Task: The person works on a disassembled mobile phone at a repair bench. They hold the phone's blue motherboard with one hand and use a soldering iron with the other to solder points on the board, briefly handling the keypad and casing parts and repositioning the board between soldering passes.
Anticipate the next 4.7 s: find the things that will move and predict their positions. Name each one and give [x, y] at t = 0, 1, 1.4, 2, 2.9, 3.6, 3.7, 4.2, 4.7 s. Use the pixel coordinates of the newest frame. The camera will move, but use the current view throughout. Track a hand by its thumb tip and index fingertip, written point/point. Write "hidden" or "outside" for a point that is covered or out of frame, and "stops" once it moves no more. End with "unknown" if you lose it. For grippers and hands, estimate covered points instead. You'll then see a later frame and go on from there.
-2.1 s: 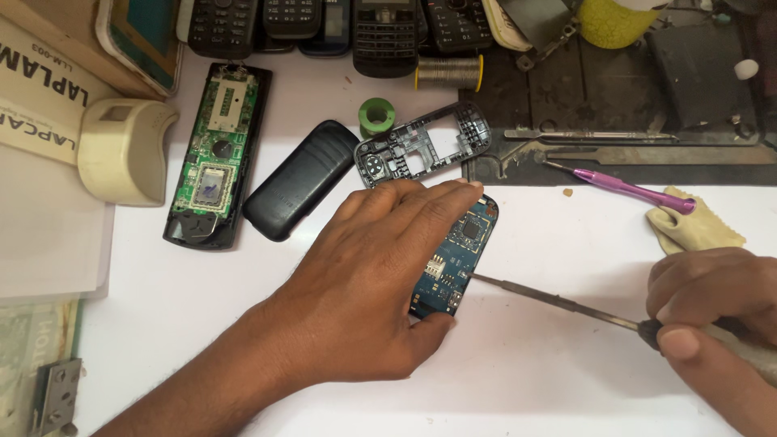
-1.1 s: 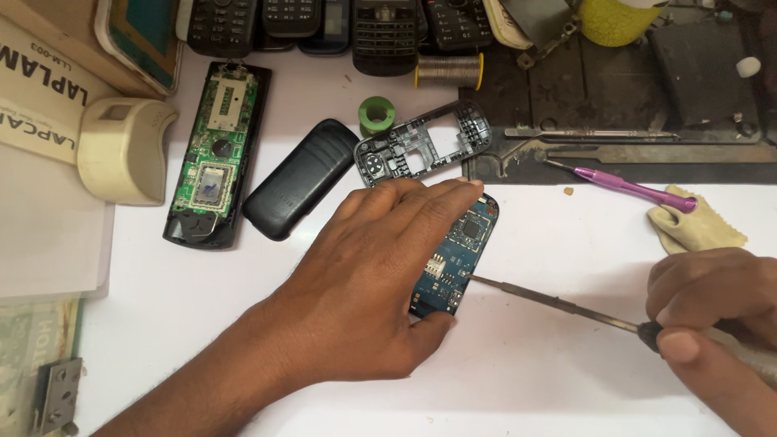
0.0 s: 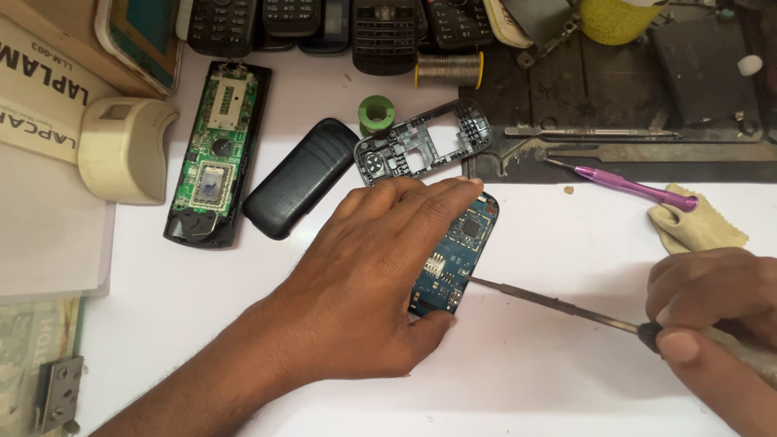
soldering iron: [646, 331] [646, 327] [645, 326] [648, 326] [650, 325] [653, 324] [650, 325] [660, 314] [696, 307]
left hand: [441, 313]/[469, 179] [441, 313]/[468, 181] [442, 313]/[467, 180] [442, 314]/[469, 181] [443, 313]/[470, 182] [446, 314]/[472, 179] [445, 313]/[471, 179] [445, 315]/[473, 181] [418, 283]/[411, 213]
right hand: [661, 330]/[674, 312] [661, 325]/[677, 310] [664, 321]/[673, 304] [669, 320]/[676, 298] [675, 324]/[683, 304] [673, 322]/[680, 306] [671, 321]/[677, 303] [687, 306]/[691, 281] [723, 309]/[713, 292]

